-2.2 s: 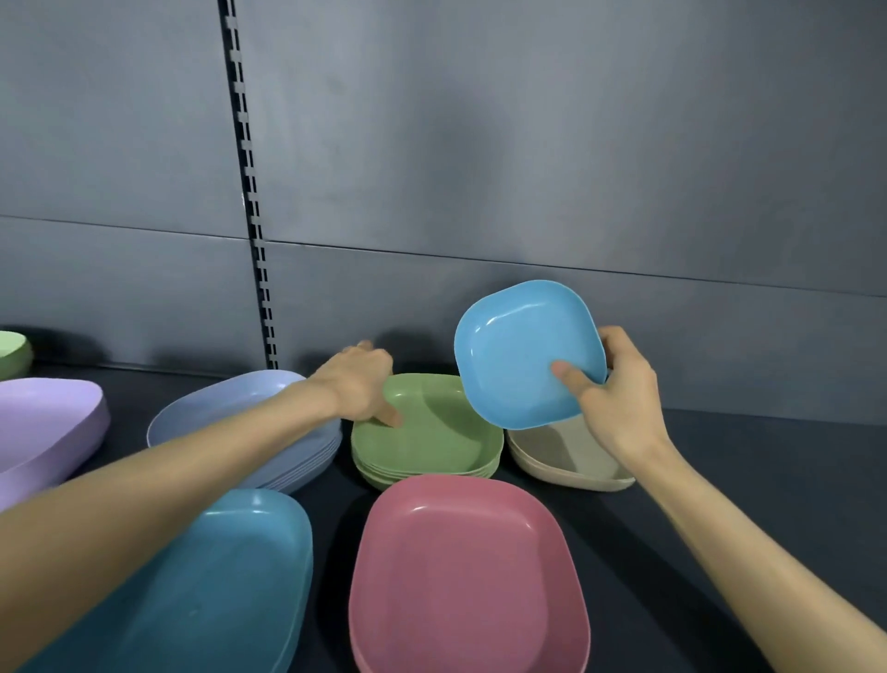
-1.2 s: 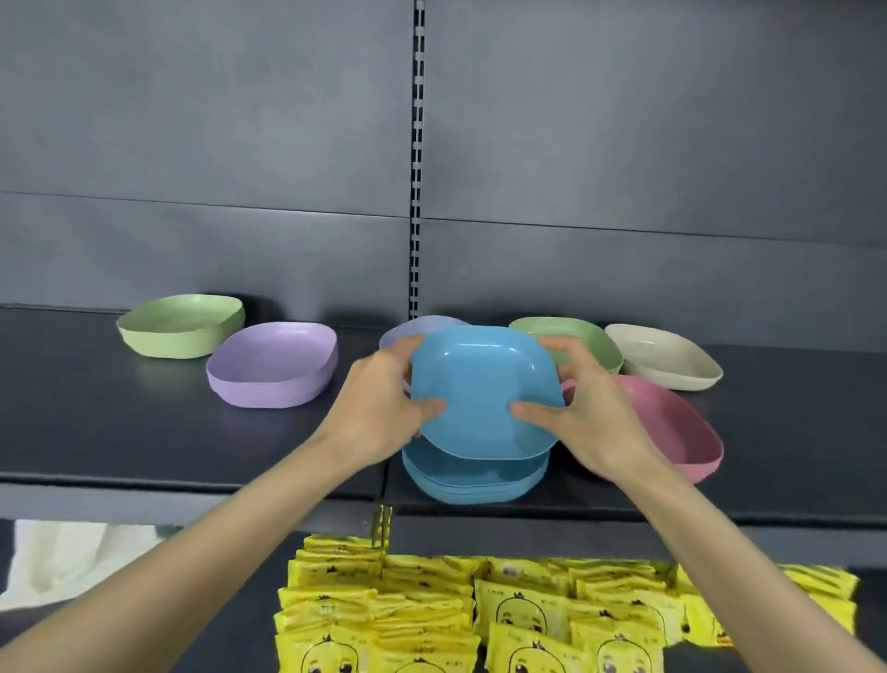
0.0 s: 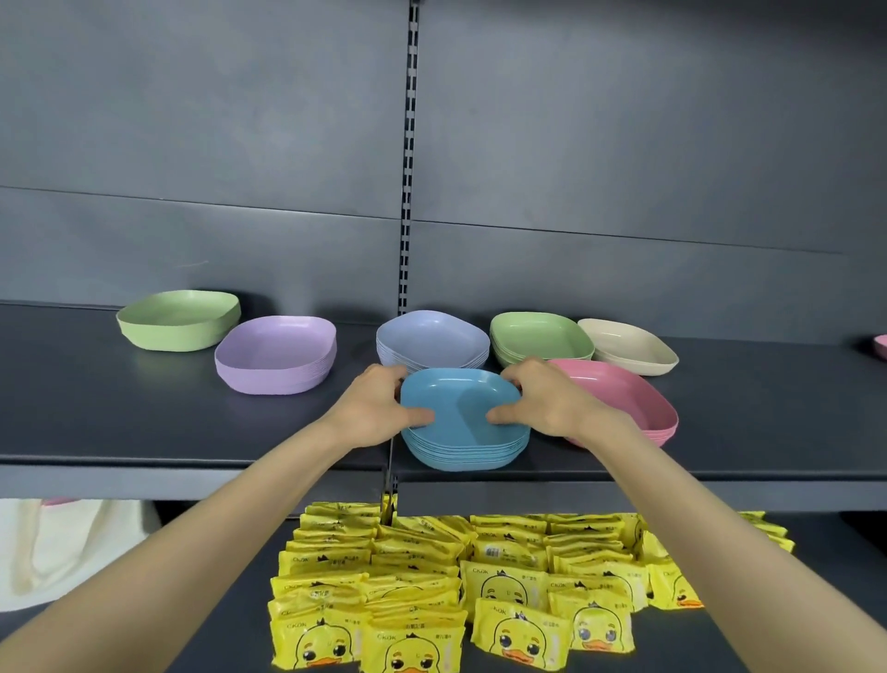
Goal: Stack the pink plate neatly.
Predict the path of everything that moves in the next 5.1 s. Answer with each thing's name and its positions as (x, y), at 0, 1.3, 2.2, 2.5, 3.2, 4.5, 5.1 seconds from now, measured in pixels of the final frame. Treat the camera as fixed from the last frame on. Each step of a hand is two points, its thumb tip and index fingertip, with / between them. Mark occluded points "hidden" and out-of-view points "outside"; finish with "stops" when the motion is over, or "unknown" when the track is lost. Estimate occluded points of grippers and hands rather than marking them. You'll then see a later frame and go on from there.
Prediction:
blue square plate: (462, 405) hidden hidden hidden hidden (381, 400) (381, 400)
pink square plate: (880, 344) (880, 344) (880, 344) (880, 344) outside outside outside
left hand: (432, 414)/(430, 389) outside outside outside outside outside outside
right hand: (485, 416)/(506, 402) outside outside outside outside outside outside

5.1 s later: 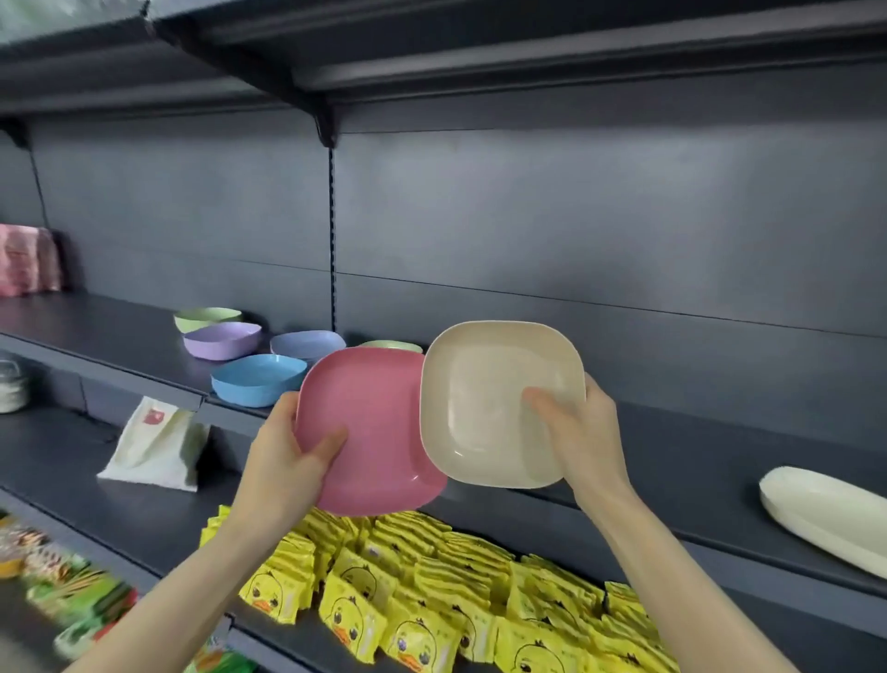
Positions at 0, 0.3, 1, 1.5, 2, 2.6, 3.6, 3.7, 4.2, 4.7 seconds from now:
pink square plate: (374, 430) (332, 391) (351, 375) (350, 387) stops
beige square plate: (503, 404) (434, 372) (411, 336) (408, 343) (437, 342) (455, 369) stops
left hand: (343, 422)/(332, 391) (307, 389)/(294, 333) (334, 367)/(342, 328) (344, 386)/(355, 352) (422, 337)/(431, 310) (438, 367)/(446, 345) (474, 318)/(492, 296) (489, 323)/(509, 297) (671, 445)/(694, 398) outside
right hand: (530, 386)/(542, 362) (461, 362)/(473, 345) (432, 331)/(443, 318) (427, 336)/(441, 327) (461, 343)/(469, 325) (471, 377)/(481, 354) (527, 337)/(544, 318) (549, 339)/(567, 320) (794, 478)/(811, 442) outside

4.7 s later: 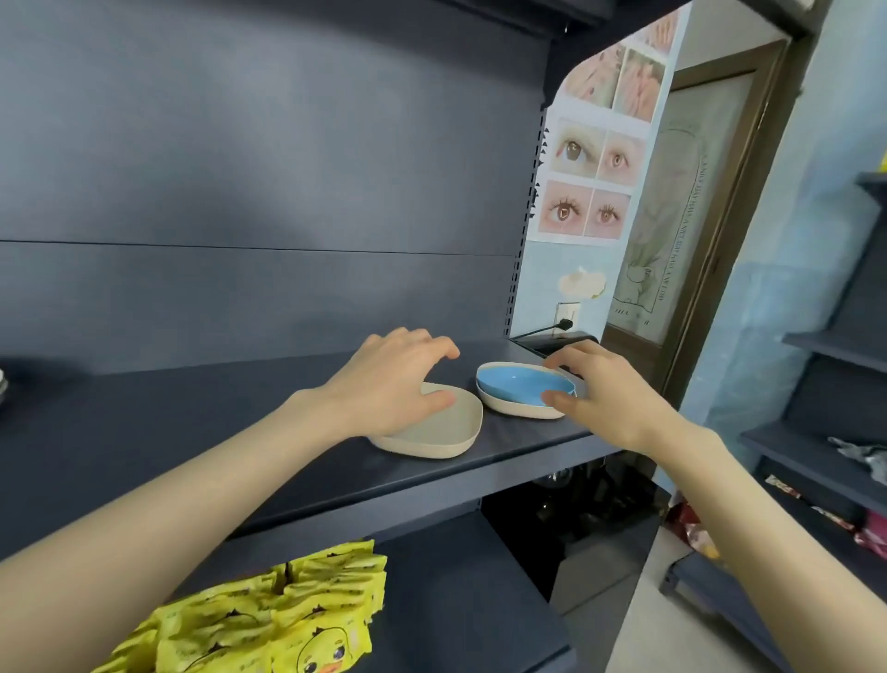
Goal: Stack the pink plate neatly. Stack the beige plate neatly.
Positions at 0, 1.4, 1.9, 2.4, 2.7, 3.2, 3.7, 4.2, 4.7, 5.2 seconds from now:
blue square plate: (525, 383) (500, 343) (254, 413) outside outside hidden outside outside outside outside
left hand: (458, 383)/(463, 343) (511, 340)/(461, 313) (265, 476)/(149, 377) outside unknown
right hand: (541, 391)/(539, 360) (512, 324)/(502, 323) (305, 408)/(287, 379) outside outside unknown

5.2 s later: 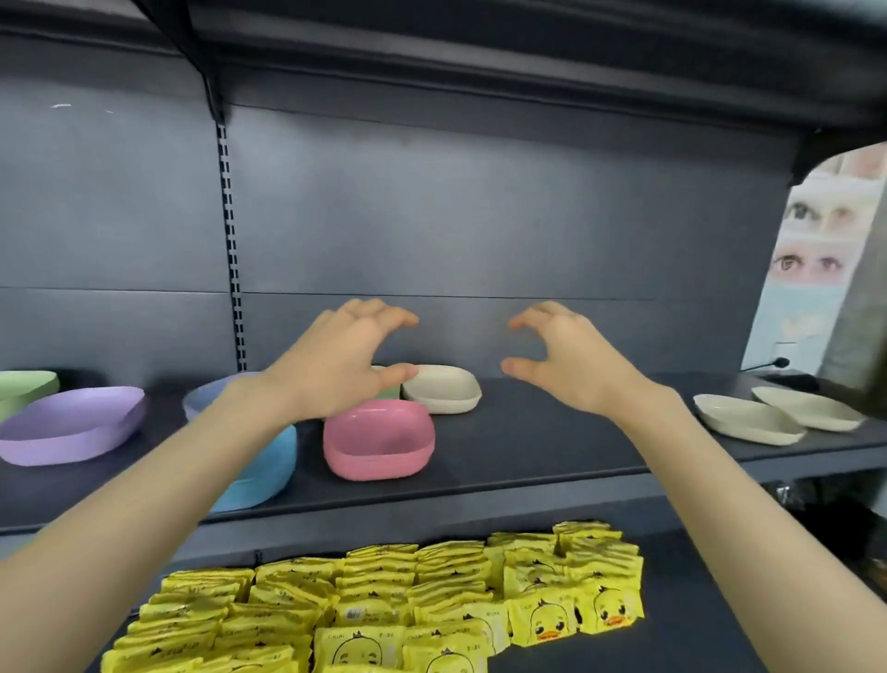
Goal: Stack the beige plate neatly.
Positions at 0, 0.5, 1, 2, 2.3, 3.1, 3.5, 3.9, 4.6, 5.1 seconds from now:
beige square plate: (748, 419) (748, 419) (748, 419) (741, 426) (740, 416) (726, 409) (671, 456) (531, 388) (447, 357) (448, 388)
beige square plate: (808, 408) (808, 408) (808, 408) (805, 413) (810, 411) (794, 385) (726, 421) (591, 371) (495, 342) (480, 352)
left hand: (420, 364)/(421, 309) (751, 396)/(737, 348) (793, 370)/(782, 340) (762, 416)/(743, 401) (747, 398)/(733, 393) (720, 405)/(703, 395) (642, 462)/(658, 442) (501, 390)/(497, 382) (430, 357)/(420, 353) (429, 384)/(416, 358)
right hand: (502, 356)/(507, 317) (817, 396)/(802, 361) (850, 375)/(838, 352) (789, 404)/(763, 383) (788, 389)/(787, 386) (782, 367)/(786, 356) (716, 400)/(728, 385) (598, 358)/(602, 346) (512, 332)/(515, 325) (497, 339)/(499, 333)

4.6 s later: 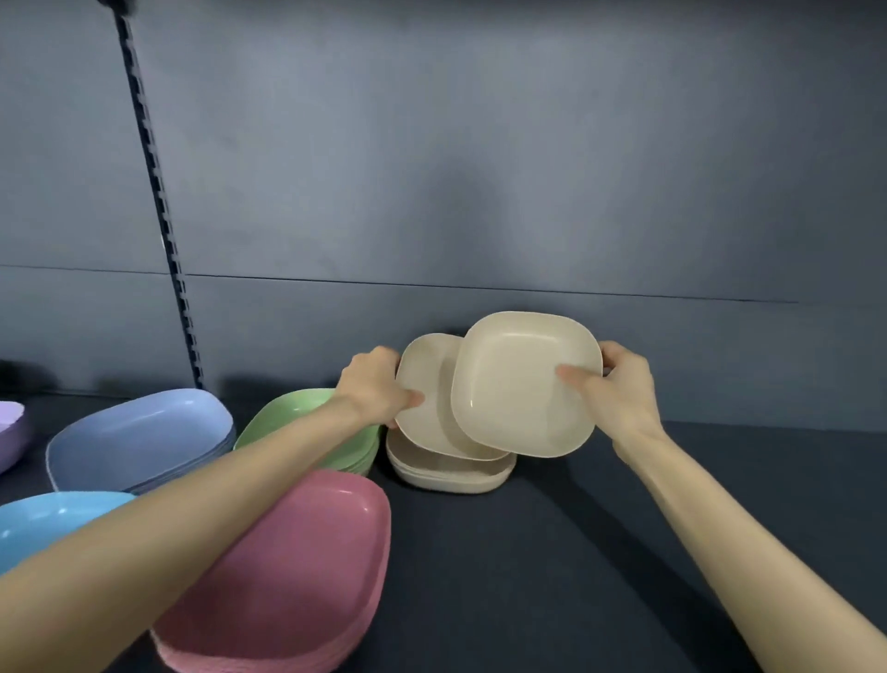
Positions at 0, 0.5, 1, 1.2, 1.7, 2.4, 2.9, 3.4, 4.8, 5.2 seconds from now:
pink square plate: (284, 566) (284, 566) (284, 566) (284, 566) (284, 566) (284, 566) (284, 566) (284, 566) (172, 540) outside
beige square plate: (446, 397) (451, 442) (456, 478) hidden hidden hidden hidden hidden hidden hidden
beige square plate: (527, 383) (509, 393) (460, 412) (456, 427) (459, 436) (459, 435) (474, 417) stops
stack of pink plates: (284, 577) (284, 577) (284, 577) (284, 577) (284, 577) (284, 577) (284, 577) (284, 577) (184, 561) outside
left hand: (418, 394)/(405, 386) (420, 434)/(408, 387) (425, 390)/(422, 362) (423, 405)/(422, 377) (425, 427)/(404, 407) (420, 427)/(408, 403) (382, 374)/(382, 333) (167, 616)/(186, 516) outside outside
right hand: (563, 366)/(570, 354) (538, 371)/(543, 362) (487, 392)/(498, 370) (487, 413)/(488, 395) (488, 420)/(479, 400) (494, 421)/(483, 402) (451, 380)/(455, 342) (307, 602)/(336, 535) outside/(240, 570) outside

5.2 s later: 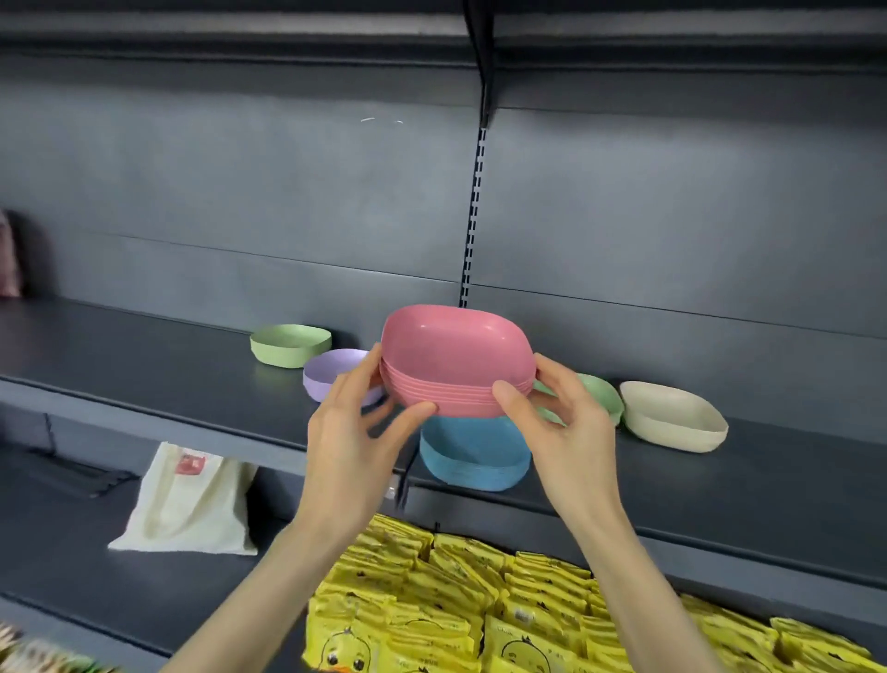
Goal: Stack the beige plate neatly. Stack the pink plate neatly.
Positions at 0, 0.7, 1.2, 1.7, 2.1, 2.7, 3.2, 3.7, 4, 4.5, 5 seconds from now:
pink square plate: (457, 347) (200, 284) (179, 271) (135, 287) (127, 299) stops
stack of pink plates: (457, 361) (201, 297) (179, 280) (134, 295) (126, 306) stops
left hand: (438, 407)/(402, 338) (146, 314)/(117, 269) (137, 286)/(127, 258) (87, 299)/(87, 278) (74, 312)/(81, 294) (78, 316)/(85, 300) (71, 314)/(79, 298) (67, 315)/(77, 297) (68, 282)/(84, 262) (78, 249)/(103, 217) (146, 296)/(179, 254)
right hand: (497, 389)/(518, 354) (203, 310)/(220, 284) (172, 282)/(196, 268) (114, 297)/(135, 288) (99, 304)/(122, 296) (104, 319)/(129, 304) (106, 320)/(131, 303) (105, 319)/(128, 302) (119, 300)/(140, 284) (135, 257)/(162, 232) (223, 320)/(263, 284)

